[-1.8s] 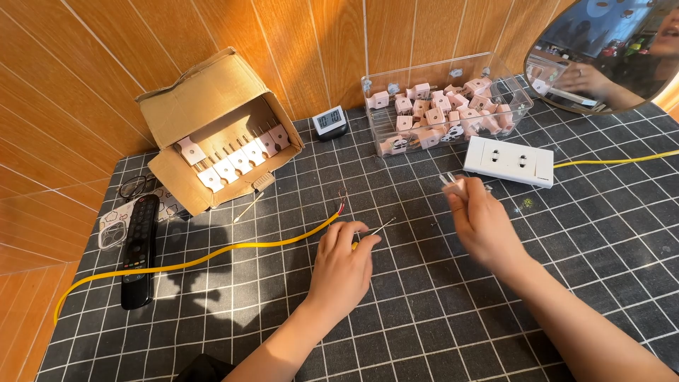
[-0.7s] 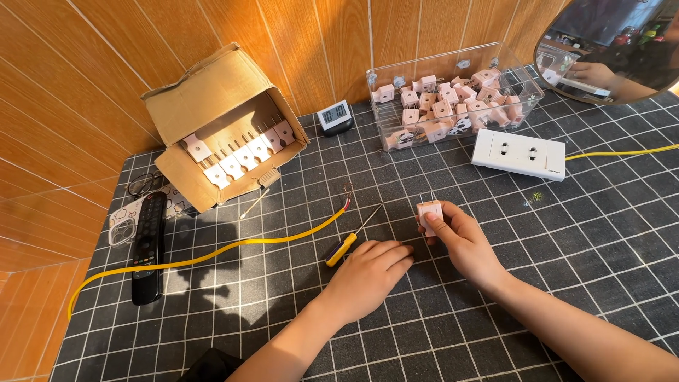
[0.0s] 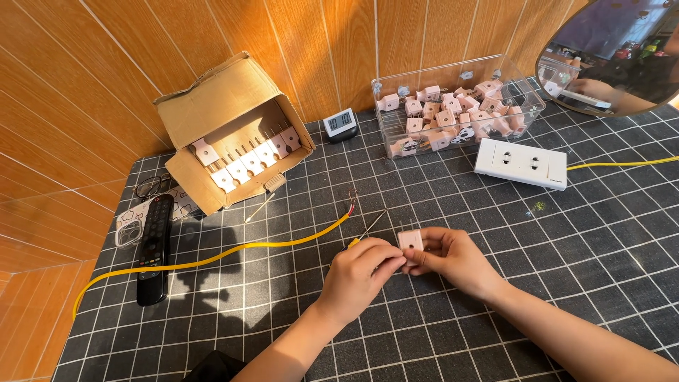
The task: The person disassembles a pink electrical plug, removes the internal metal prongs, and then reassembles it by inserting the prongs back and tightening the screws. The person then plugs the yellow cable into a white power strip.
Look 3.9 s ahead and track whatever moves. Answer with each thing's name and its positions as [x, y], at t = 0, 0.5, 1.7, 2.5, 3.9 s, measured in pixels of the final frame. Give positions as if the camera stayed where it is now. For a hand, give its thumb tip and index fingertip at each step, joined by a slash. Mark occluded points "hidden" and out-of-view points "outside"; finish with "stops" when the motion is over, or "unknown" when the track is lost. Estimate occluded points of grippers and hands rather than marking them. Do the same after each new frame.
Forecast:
pink two-prong plug: [411, 243] [402, 250] [397, 254] [381, 245] [391, 256]
left hand: [401, 259]/[400, 255] [401, 260]/[399, 254] [407, 259]/[397, 260] [386, 243]/[378, 250] [397, 256]/[384, 265]
right hand: [407, 255]/[398, 246] [403, 269]/[390, 251] [401, 276]/[385, 250] [405, 264]/[403, 261] [410, 252]/[389, 254]

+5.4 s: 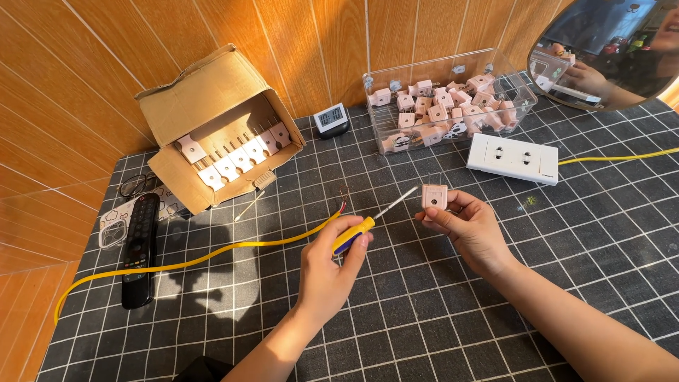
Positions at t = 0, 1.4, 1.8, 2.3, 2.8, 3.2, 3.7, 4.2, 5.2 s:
yellow and blue screwdriver: [366, 225] [386, 238] stops
pink two-prong plug: [434, 198] [427, 208] [426, 208] [426, 209] [426, 201] [425, 200] [427, 201] [426, 206] [422, 211]
left hand: [364, 239]/[363, 222] [379, 248]/[373, 231] [377, 245]/[376, 231] [377, 249]/[389, 238] [378, 244]/[374, 232] [373, 245]/[369, 232] [366, 241]/[370, 240] [382, 250]/[390, 246] [376, 245]/[368, 226]
right hand: [430, 212]/[427, 198] [421, 222]/[434, 217] [419, 222]/[430, 218] [419, 222]/[430, 219] [425, 216]/[426, 208] [425, 216]/[420, 205] [426, 218]/[423, 205] [422, 222]/[429, 210] [418, 224]/[423, 217]

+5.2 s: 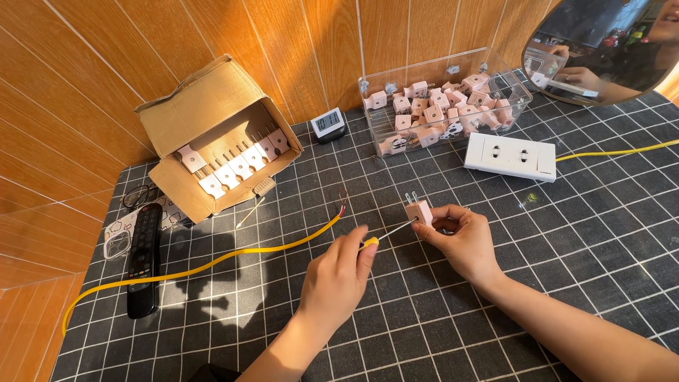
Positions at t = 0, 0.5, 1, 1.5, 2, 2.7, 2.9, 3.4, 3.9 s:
pink two-prong plug: [419, 213] [418, 214] [418, 212] [417, 208] [416, 208] [428, 198] [429, 199] [426, 203] [423, 212]
left hand: [373, 249]/[364, 230] [373, 248]/[367, 242] [375, 250]/[371, 243] [371, 249]/[374, 236] [358, 251]/[377, 255] [369, 254]/[368, 242] [365, 255]/[373, 249] [369, 251]/[380, 264] [375, 256]/[378, 240]
right hand: [415, 226]/[421, 219] [414, 227]/[419, 220] [415, 225]/[420, 218] [417, 224]/[419, 212] [417, 224]/[421, 214] [429, 216]/[427, 202] [429, 217]/[428, 202] [426, 222]/[429, 209] [422, 228]/[424, 214]

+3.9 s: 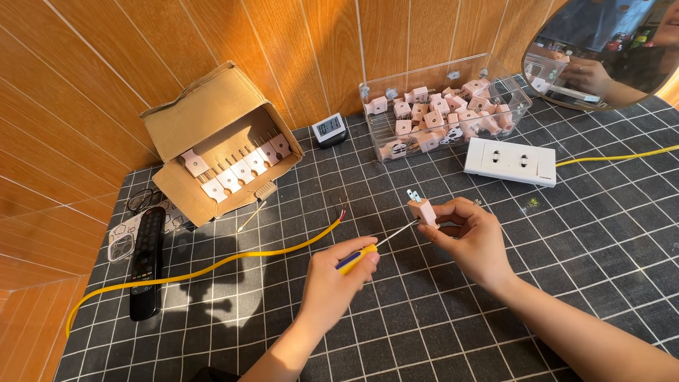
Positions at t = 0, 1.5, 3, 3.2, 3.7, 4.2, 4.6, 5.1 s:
yellow and blue screwdriver: [369, 249] [381, 250] hidden hidden [345, 250] stops
pink two-prong plug: [423, 213] [416, 212] [390, 238] [369, 242] [216, 153] [214, 151] stops
left hand: [375, 257]/[378, 241] [383, 258]/[378, 251] [388, 253]/[381, 228] [369, 253]/[364, 234] [218, 159]/[212, 142] [213, 157]/[211, 161] [226, 157]/[221, 156] [234, 162]/[233, 164]
right hand: [422, 229]/[425, 216] [417, 230]/[419, 217] [388, 252]/[387, 234] [378, 267]/[372, 236] [375, 264]/[369, 255] [374, 265]/[368, 262] stops

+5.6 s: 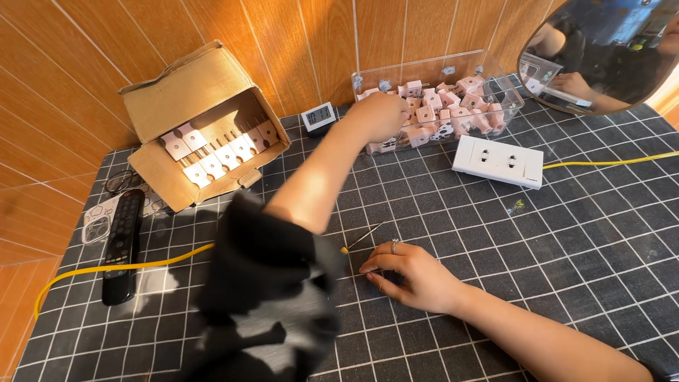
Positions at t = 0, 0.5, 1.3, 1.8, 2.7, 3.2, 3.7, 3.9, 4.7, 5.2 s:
yellow and blue screwdriver: [346, 249] [346, 249] [346, 249] [347, 254] [366, 248] [363, 245] [360, 243] [359, 242] [353, 229] [352, 231]
pink two-prong plug: hidden hidden [410, 179] [401, 212] [428, 208] [418, 210] stops
left hand: [407, 117]/[404, 122] [435, 117]/[399, 136] [419, 203]/[410, 172] [346, 266]/[353, 235] [365, 258]/[369, 238] [362, 251]/[365, 235] [358, 251]/[362, 234] [356, 251]/[359, 233] [345, 232]/[355, 225] [347, 232]/[354, 221]
right hand: [367, 275]/[364, 274] [372, 279]/[369, 277] [430, 186]/[380, 218] [407, 205]/[390, 211] [419, 216]/[409, 212] [429, 201]/[396, 199] [429, 203]/[399, 198] [425, 208]/[399, 199] [415, 213]/[411, 196] [414, 212]/[410, 197]

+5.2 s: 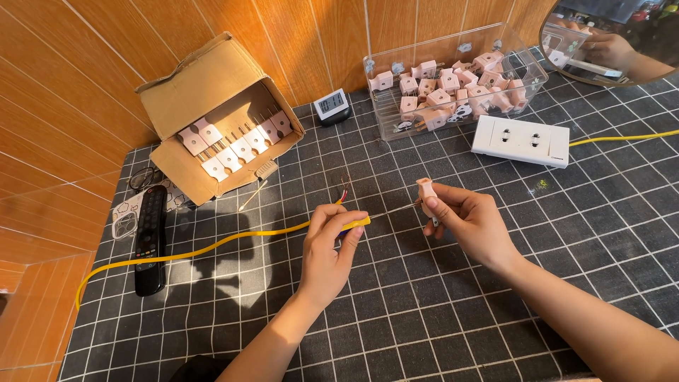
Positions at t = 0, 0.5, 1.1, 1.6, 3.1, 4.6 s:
left hand: [356, 224]/[364, 212] [365, 232]/[373, 212] [350, 220]/[365, 226] [366, 227]/[363, 216] [355, 224]/[363, 223] [368, 232]/[366, 214]
right hand: [427, 200]/[422, 185] [433, 197]/[426, 186] [427, 202]/[422, 191] [425, 203]/[420, 195] [426, 202]/[418, 200] [421, 209]/[420, 193]

